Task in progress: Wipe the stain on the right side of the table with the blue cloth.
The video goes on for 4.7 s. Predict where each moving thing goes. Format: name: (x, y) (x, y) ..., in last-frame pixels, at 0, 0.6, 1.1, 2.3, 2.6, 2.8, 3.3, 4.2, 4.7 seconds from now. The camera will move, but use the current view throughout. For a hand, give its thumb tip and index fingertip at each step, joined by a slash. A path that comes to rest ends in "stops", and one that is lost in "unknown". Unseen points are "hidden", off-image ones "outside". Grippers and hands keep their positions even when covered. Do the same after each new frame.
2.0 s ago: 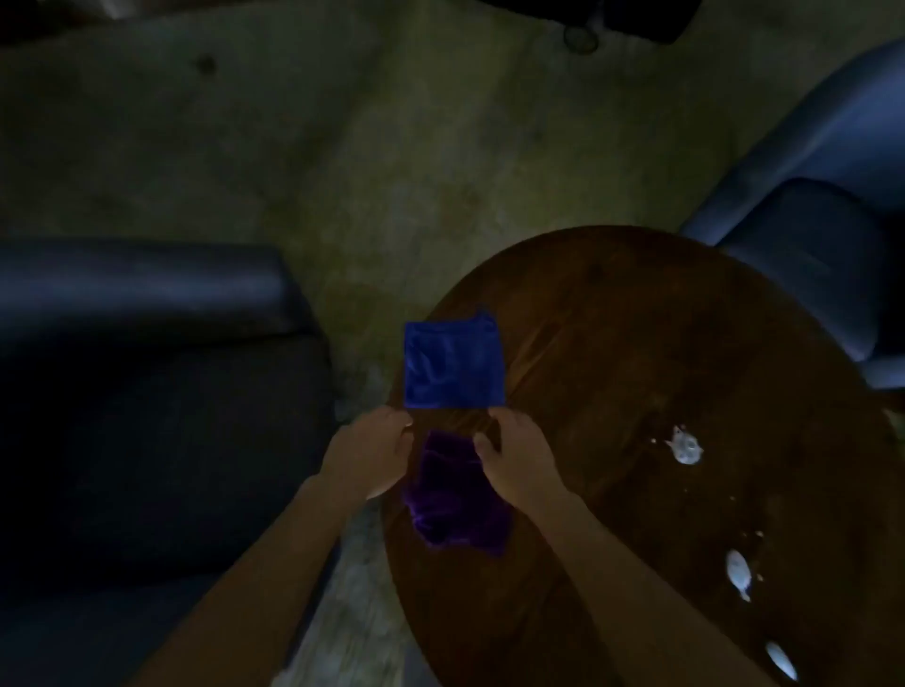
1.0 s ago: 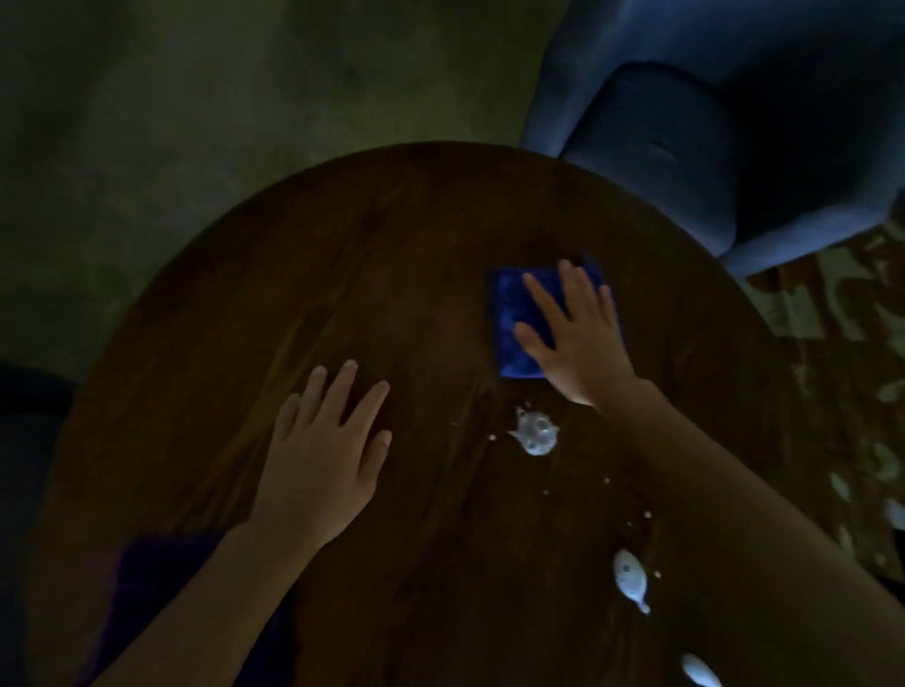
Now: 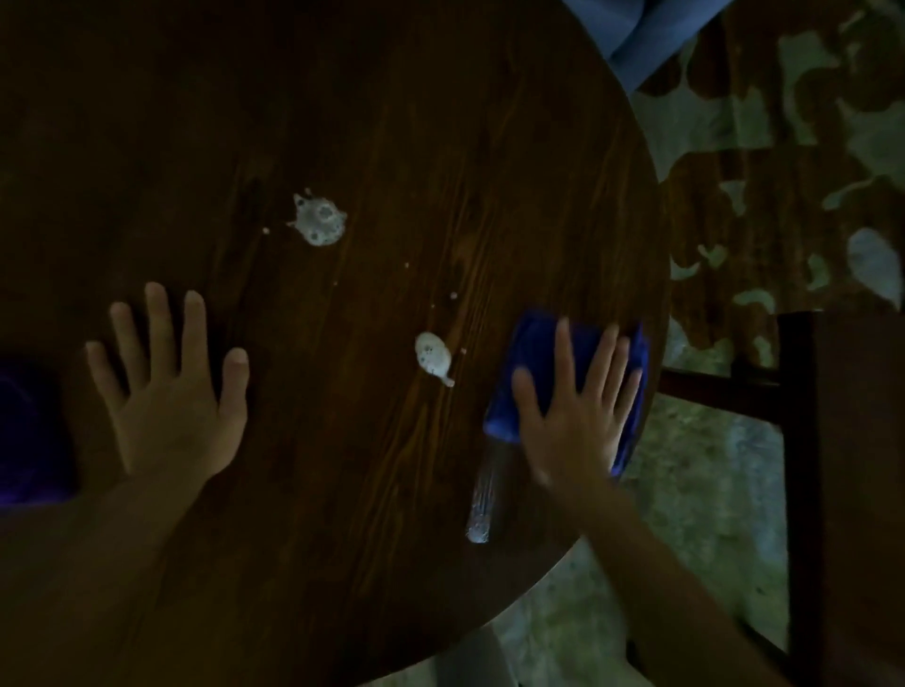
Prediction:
folded blue cloth: (568, 392) (562, 493) (565, 313) (506, 492) (516, 228) (503, 245) (543, 182) (481, 347) (423, 388)
left hand: (232, 348)/(182, 297) (231, 349)/(178, 295) (231, 350)/(179, 294) (211, 303)/(161, 245) (213, 303)/(141, 241) (210, 304)/(130, 247) (145, 255)/(80, 207) stops
right hand: (522, 373)/(564, 325) (538, 485)/(569, 437) (524, 281)/(570, 246) (451, 483)/(485, 425) (464, 197)/(507, 158) (454, 238)/(484, 189) (496, 164)/(536, 115) (465, 399)/(430, 345) (377, 397)/(405, 330)

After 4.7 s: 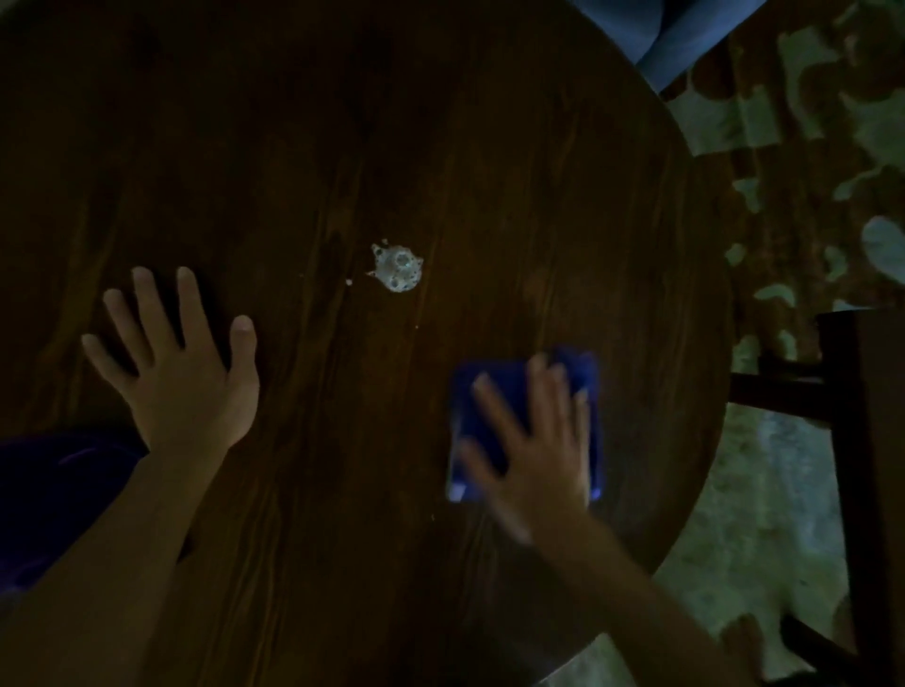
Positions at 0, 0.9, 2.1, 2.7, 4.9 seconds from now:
folded blue cloth: (525, 428) (543, 220) (424, 276) (478, 425) (661, 411)
left hand: (240, 318)/(176, 273) (217, 321)/(176, 273) (215, 318)/(153, 276) (218, 320)/(154, 276) (206, 309)/(132, 260)
right hand: (472, 436)/(493, 369) (481, 226)/(493, 166) (368, 310)/(346, 249) (412, 447)/(416, 380) (618, 414)/(637, 359)

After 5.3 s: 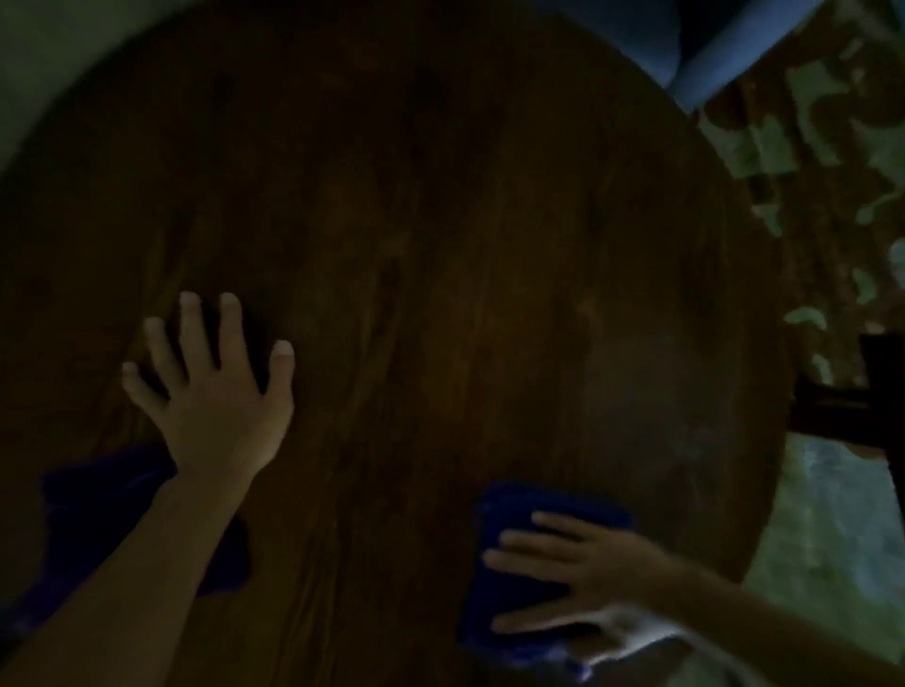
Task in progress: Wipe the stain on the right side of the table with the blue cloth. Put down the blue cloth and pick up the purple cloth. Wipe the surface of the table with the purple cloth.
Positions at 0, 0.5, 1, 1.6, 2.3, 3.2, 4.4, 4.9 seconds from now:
folded blue cloth: (544, 577) (406, 371) (453, 211) (144, 329) (116, 324) stops
crumpled purple cloth: (124, 527) (124, 527) (124, 527) (124, 527) (336, 215) (511, 553) (673, 545) (575, 542)
left hand: (271, 342)/(224, 301) (214, 315)/(179, 264) (143, 346)/(133, 299) outside (248, 436)/(221, 379) (406, 356)/(369, 299) (412, 355)/(373, 295) (412, 352)/(372, 292)
right hand: (555, 639)/(494, 597) (385, 438)/(326, 398) (362, 208)/(386, 148) (7, 410)/(22, 324) (318, 241)/(310, 185) (540, 609)/(478, 567) (651, 568)/(644, 499) (589, 582)/(534, 522)

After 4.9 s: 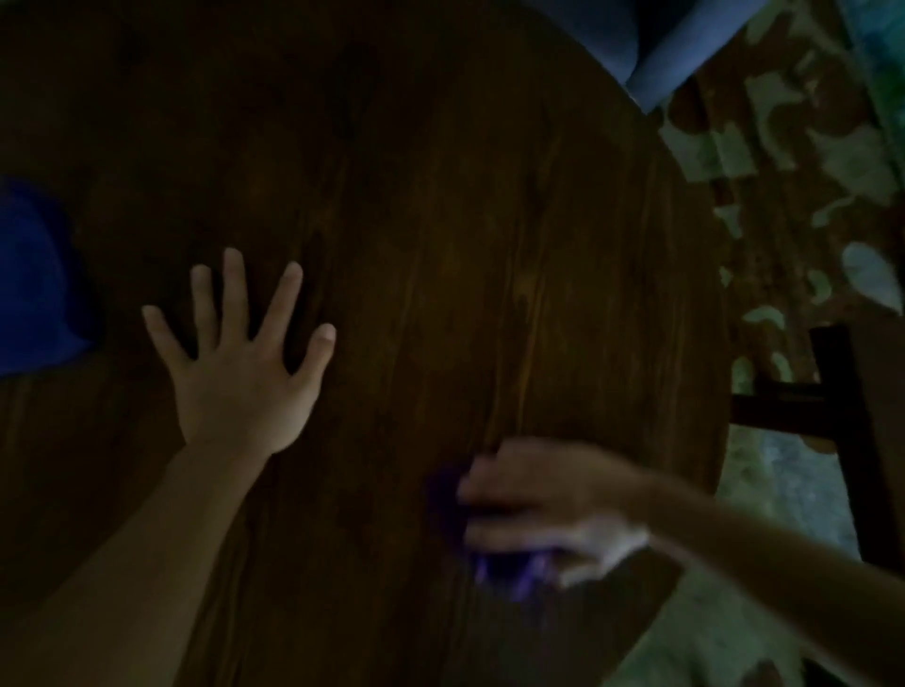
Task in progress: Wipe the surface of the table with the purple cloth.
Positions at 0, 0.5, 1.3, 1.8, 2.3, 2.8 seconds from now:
crumpled purple cloth: (498, 527) (438, 519) (340, 131) (402, 233) (577, 433) (589, 593)
left hand: (327, 327)/(287, 263) (294, 323)/(258, 269) (218, 434)/(177, 376) (193, 428)/(172, 374) (198, 431)/(168, 377) (173, 472)/(152, 406)
right hand: (514, 570)/(459, 508) (500, 547)/(420, 543) (303, 160)/(311, 98) (399, 281)/(372, 214) (573, 477)/(546, 403) (603, 643)/(549, 558)

